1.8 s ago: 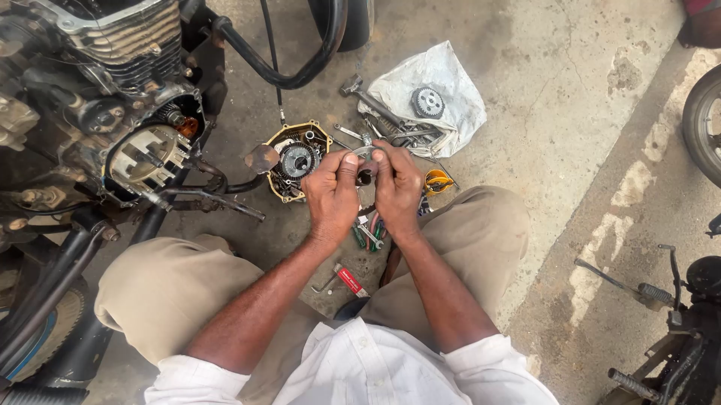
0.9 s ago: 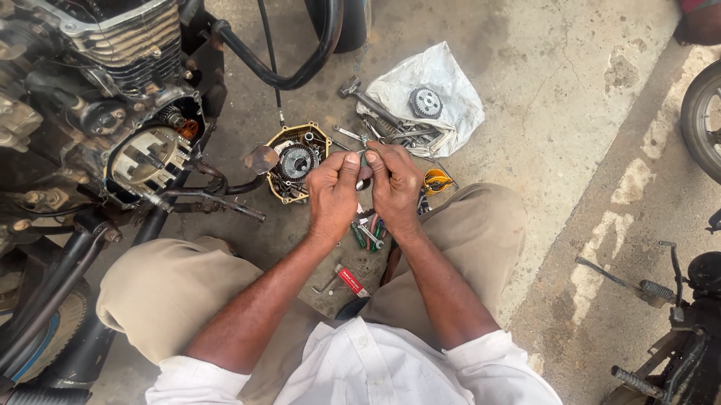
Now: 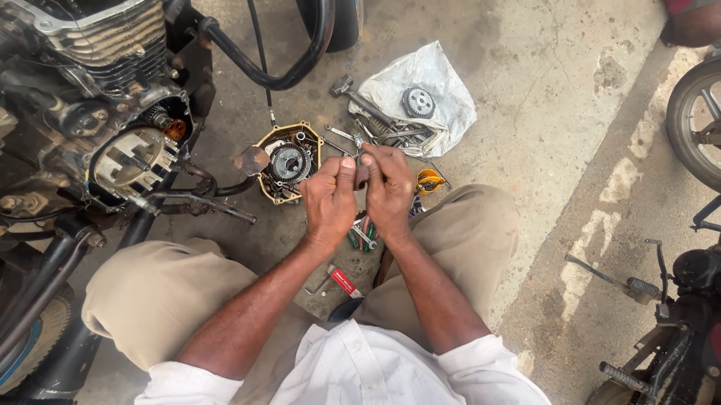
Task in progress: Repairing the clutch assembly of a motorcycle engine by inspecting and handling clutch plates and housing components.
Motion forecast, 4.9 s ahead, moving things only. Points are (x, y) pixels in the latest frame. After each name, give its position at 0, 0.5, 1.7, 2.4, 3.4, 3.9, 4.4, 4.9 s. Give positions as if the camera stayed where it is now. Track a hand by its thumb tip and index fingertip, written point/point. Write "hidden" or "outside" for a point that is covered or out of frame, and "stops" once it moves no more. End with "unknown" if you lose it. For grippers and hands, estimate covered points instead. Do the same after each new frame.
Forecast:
left hand: (350, 159)/(353, 169) (350, 159)/(353, 163) (358, 155)/(366, 164) (352, 161)/(357, 163) (348, 155)/(358, 165) (360, 162)/(369, 165) (356, 161)/(362, 164) (350, 157)/(357, 169)
right hand: (366, 157)/(366, 146) (375, 144)/(373, 134) (373, 151)/(371, 143) (371, 149)/(368, 142) (374, 152)/(373, 140) (377, 152)/(377, 141) (370, 152)/(368, 142) (361, 154)/(361, 140)

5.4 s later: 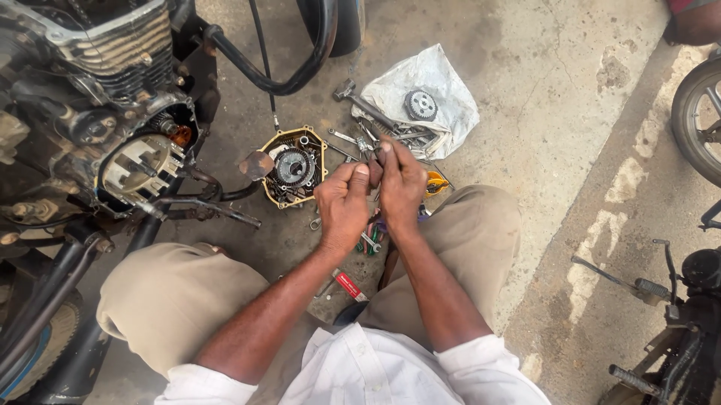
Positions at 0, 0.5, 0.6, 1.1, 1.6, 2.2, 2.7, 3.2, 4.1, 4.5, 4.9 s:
small green sandpaper piece: (376, 164) (369, 172) (371, 174) (374, 179) (373, 175) (370, 181) (364, 170) (368, 167) (373, 176) (376, 172) (374, 170)
right hand: (386, 147)/(382, 138) (375, 163)/(378, 150) (376, 161)/(379, 146) (380, 155)/(379, 152) (377, 156)/(371, 157) (371, 162)/(368, 154) (367, 154)/(363, 147) (373, 153)/(369, 146) (381, 165)/(383, 158) stops

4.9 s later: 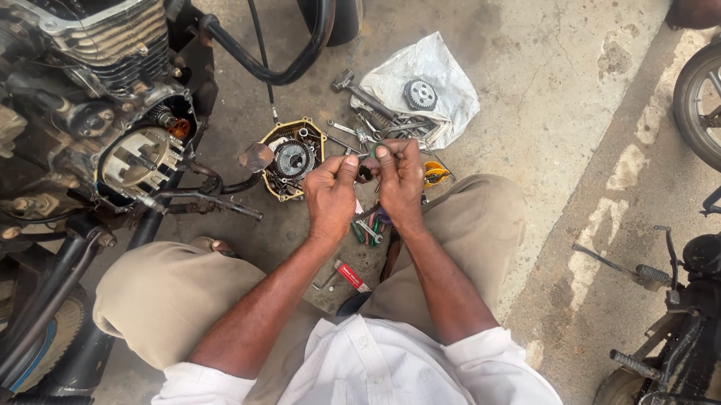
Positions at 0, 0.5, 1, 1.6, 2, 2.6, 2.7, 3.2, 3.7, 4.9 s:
small green sandpaper piece: (373, 159) (369, 174) (368, 173) (366, 169) (368, 160) (364, 160) (358, 169) (356, 166) (357, 165) (361, 174)
right hand: (380, 148)/(384, 149) (373, 158)/(378, 156) (370, 152)/(376, 156) (369, 150)/(375, 153) (373, 144)/(378, 150) (370, 145)/(375, 149) (364, 156)/(370, 156) stops

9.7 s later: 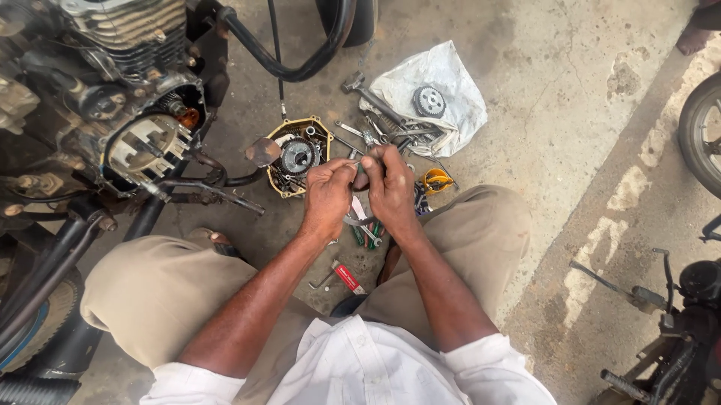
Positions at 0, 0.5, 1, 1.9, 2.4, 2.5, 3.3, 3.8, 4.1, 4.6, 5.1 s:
thin metal clutch plate ring: (357, 192) (361, 192) (359, 195) (367, 189) (366, 195) (364, 195) (360, 198) (354, 200) (343, 206) (328, 196) (344, 210)
small green sandpaper piece: (362, 174) (364, 168) (364, 168) (377, 180) (370, 185) (368, 187) (367, 172) (356, 182) (346, 183) (348, 182) (355, 191)
left hand: (351, 167)/(365, 173) (356, 167)/(368, 170) (350, 169)/(362, 171) (361, 158)/(371, 157) (363, 168)/(375, 173) (364, 167)/(373, 175) (356, 169)/(368, 174) (342, 168)/(350, 172) (326, 172)/(332, 176) (301, 163)/(306, 164) (333, 177)/(339, 183)
right hand: (365, 156)/(369, 160) (367, 152)/(373, 156) (369, 153)/(374, 159) (386, 169)/(390, 168) (372, 169)/(379, 165) (370, 169)/(378, 168) (372, 153)/(377, 159) (358, 168)/(366, 163) (349, 174)/(356, 168) (353, 169)/(359, 174) (359, 175)/(370, 180)

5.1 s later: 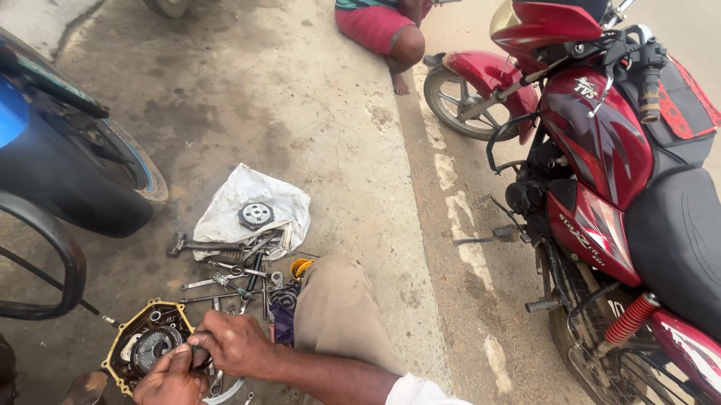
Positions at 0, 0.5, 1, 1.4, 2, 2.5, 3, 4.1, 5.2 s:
thin metal clutch plate ring: (210, 372) (210, 369) (208, 369) (206, 366) (205, 364) (205, 359) (201, 357) (205, 357) (206, 353)
small green sandpaper piece: (199, 352) (195, 342) (196, 351) (193, 339) (193, 334) (194, 337) (191, 341) (197, 336) (200, 323)
left hand: (186, 349)/(197, 349) (186, 346)/(198, 348) (185, 341)/(196, 343) (180, 343)/(192, 340) (180, 344)/(189, 342) (185, 341)/(195, 338) (183, 333)/(195, 334) (185, 332)/(199, 327) (189, 334)/(202, 327)
right hand: (191, 337)/(210, 331) (186, 329)/(201, 325) (191, 332)/(204, 325) (187, 323)/(200, 321) (189, 317)/(202, 317) (189, 320)/(202, 317) (184, 320)/(194, 317) (192, 317)/(203, 314) (198, 310)/(206, 308)

